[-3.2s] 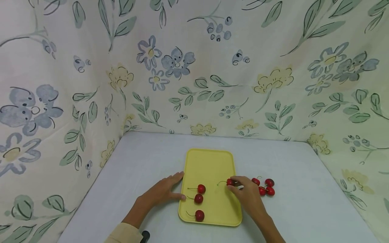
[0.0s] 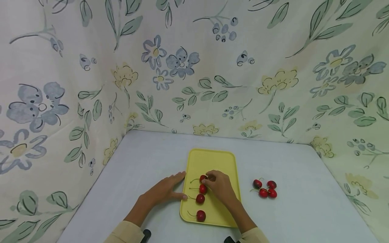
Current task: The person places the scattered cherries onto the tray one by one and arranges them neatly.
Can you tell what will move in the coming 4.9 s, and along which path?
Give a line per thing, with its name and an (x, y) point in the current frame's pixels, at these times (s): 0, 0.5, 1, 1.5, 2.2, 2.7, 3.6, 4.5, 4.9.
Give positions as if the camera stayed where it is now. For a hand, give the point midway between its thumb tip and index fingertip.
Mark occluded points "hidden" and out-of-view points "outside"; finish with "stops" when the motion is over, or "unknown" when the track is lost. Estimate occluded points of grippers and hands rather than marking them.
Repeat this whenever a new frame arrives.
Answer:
right hand: (203, 180) (208, 180) (219, 181) (232, 183) (250, 186) (263, 188) (272, 193) stops

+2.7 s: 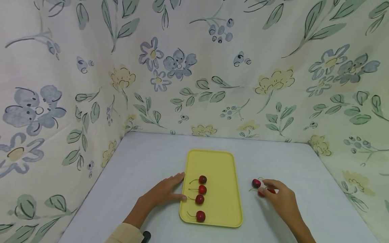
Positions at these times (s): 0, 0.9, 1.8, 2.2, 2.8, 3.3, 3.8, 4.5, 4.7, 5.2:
bright red cherry: (272, 192) (271, 193) (272, 191) (271, 189) (264, 186) (253, 183) (244, 181) (231, 180) (228, 180) (227, 181)
right hand: (262, 187) (270, 193) (272, 193) (271, 191) (263, 188) (253, 184) (242, 182) (229, 182) (227, 182) (225, 182)

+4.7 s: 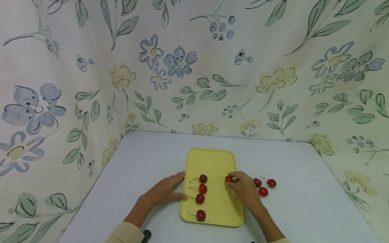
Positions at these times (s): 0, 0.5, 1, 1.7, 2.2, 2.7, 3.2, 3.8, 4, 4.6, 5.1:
bright red cherry: (263, 192) (263, 192) (263, 192) (263, 192) (263, 192) (263, 192) (263, 192) (263, 192) (262, 192) (261, 192) (255, 191)
right hand: (227, 181) (226, 182) (227, 181) (240, 183) (249, 184) (257, 185) (262, 189) (262, 193) (262, 194) (261, 194) (255, 193)

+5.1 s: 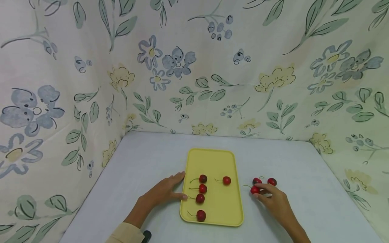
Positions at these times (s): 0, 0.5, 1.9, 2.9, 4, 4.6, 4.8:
bright red cherry: (255, 190) (248, 190) (229, 189) stops
right hand: (255, 193) (248, 192) (228, 190) (227, 193) (244, 188) (256, 184) (260, 183)

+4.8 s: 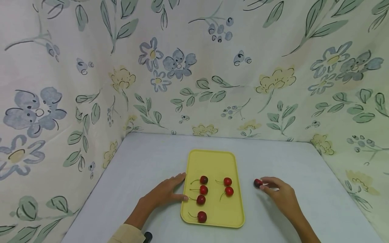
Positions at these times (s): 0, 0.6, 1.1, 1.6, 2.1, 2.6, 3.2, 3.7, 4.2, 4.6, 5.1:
red cherry with dark patch: (273, 183) (273, 182) (273, 182) (272, 186) (273, 187) (270, 189) (262, 190) (252, 192) (243, 194) (237, 196) (232, 198)
right hand: (261, 184) (270, 182) (273, 183) (272, 187) (272, 188) (270, 191) (260, 193) (250, 194) (241, 196) (235, 198) (229, 201)

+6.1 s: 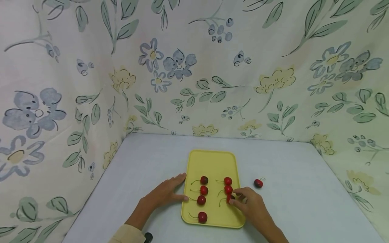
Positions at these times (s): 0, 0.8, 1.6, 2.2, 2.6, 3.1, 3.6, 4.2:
right hand: (231, 199) (246, 188) (256, 182) (257, 183) (257, 188) (260, 189) (261, 190) (258, 192)

